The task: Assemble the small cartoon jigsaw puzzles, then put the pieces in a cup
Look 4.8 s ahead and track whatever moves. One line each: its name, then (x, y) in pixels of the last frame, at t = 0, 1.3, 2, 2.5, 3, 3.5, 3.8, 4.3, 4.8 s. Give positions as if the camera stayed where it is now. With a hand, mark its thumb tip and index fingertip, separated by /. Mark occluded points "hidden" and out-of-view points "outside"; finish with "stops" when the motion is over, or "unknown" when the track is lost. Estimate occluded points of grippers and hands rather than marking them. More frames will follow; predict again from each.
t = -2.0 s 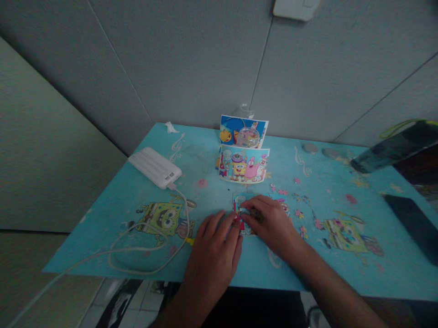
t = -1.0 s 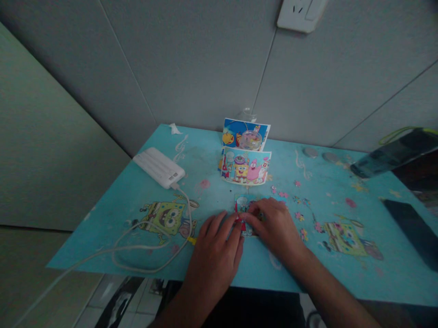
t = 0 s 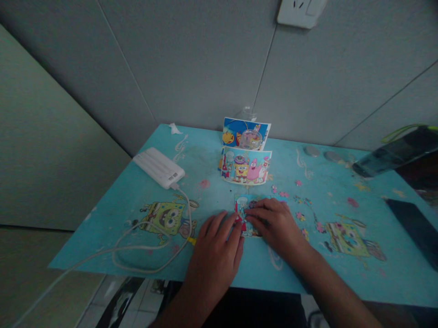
small light blue puzzle piece: (297, 199) (297, 199) (297, 199) (297, 199) (297, 199) (297, 199) (296, 200) (276, 213) (250, 205)
right hand: (250, 218)/(245, 213) (250, 219)/(246, 217) (253, 224)/(243, 217) (250, 223)/(246, 217) (289, 213)/(280, 204) (300, 202)/(297, 199) (300, 203)/(300, 200) (284, 218)/(276, 215) (258, 208)/(248, 211)

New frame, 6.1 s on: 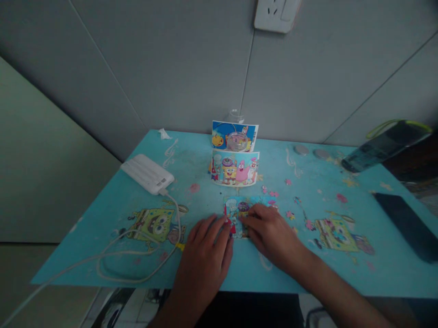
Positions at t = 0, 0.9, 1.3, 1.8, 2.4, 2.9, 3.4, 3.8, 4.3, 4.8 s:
small blue patterned puzzle piece: (297, 200) (297, 200) (297, 200) (297, 201) (255, 218) (246, 217) (243, 219) (258, 210) (267, 210) (267, 211)
right hand: (250, 227)/(240, 225) (286, 257)/(277, 248) (293, 252)/(282, 242) (300, 201)/(298, 198) (260, 223)/(254, 221) (251, 219)/(246, 218) (248, 224)/(243, 225) (267, 213)/(260, 211) (273, 212)/(268, 209) (271, 217)/(265, 209)

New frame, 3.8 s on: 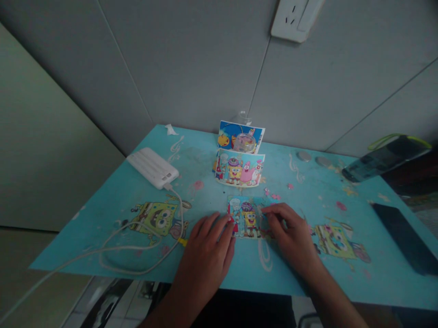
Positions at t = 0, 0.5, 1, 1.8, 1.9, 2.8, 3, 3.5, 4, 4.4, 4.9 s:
small blue patterned puzzle piece: (261, 210) (270, 211) (270, 213) (257, 216) (256, 216) (258, 218) (255, 222) (259, 222) (262, 224) (258, 226) (258, 226)
right hand: (270, 215)/(263, 212) (276, 214)/(270, 210) (274, 219)/(268, 211) (265, 220)/(255, 221) (263, 221)/(253, 222) (264, 222)/(256, 220) (260, 225)/(256, 225) (268, 229)/(258, 226) (274, 236)/(259, 223) (267, 241)/(256, 229) (268, 242)/(257, 230)

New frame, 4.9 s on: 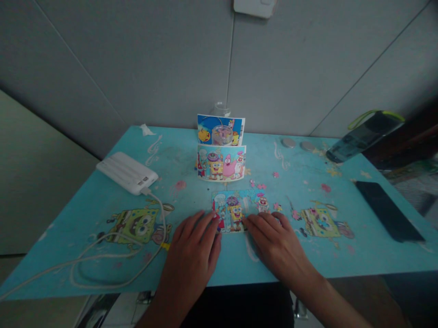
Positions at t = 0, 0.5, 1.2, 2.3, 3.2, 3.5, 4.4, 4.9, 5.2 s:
pink and yellow puzzle piece: (278, 208) (278, 208) (278, 208) (278, 208) (278, 208) (278, 208) (279, 207) (268, 200) (263, 203)
left hand: (218, 235)/(221, 221) (217, 236)/(222, 221) (217, 235)/(222, 221) (229, 246)/(250, 226) (231, 246)/(250, 225) (230, 246)/(251, 226) (235, 246)/(252, 226) stops
right hand: (255, 234)/(243, 223) (256, 224)/(249, 213) (246, 219)/(245, 215) (247, 220)/(249, 222) (297, 195)/(293, 193) (297, 192)/(294, 189) (281, 209)/(280, 207) (275, 201)/(266, 192) (267, 207)/(261, 198)

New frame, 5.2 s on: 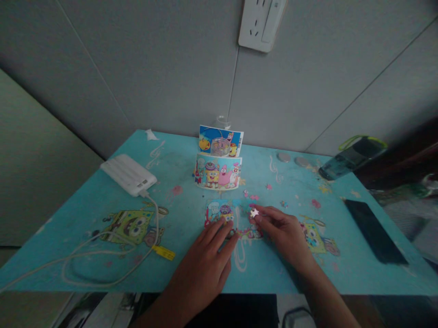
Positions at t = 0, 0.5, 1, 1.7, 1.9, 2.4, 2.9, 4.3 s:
pink and yellow puzzle piece: (254, 213) (243, 221) (239, 225) (238, 226) stops
pink and yellow puzzle piece: (271, 236) (271, 236) (271, 236) (271, 236) (271, 236) (271, 236) (271, 236) (249, 213)
right hand: (257, 218)/(252, 208) (245, 226)/(244, 218) (241, 230)/(239, 221) (250, 231)/(236, 225) (248, 232)/(237, 228) (244, 237)/(238, 230) (287, 234)/(275, 229) (251, 217)/(247, 213)

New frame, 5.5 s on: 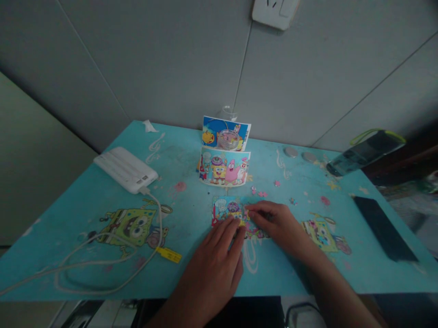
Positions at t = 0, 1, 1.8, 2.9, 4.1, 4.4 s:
right hand: (252, 213)/(243, 210) (254, 214)/(252, 217) (249, 220)/(249, 220) (263, 223)/(252, 216) (280, 215)/(269, 205) (284, 207)/(275, 200)

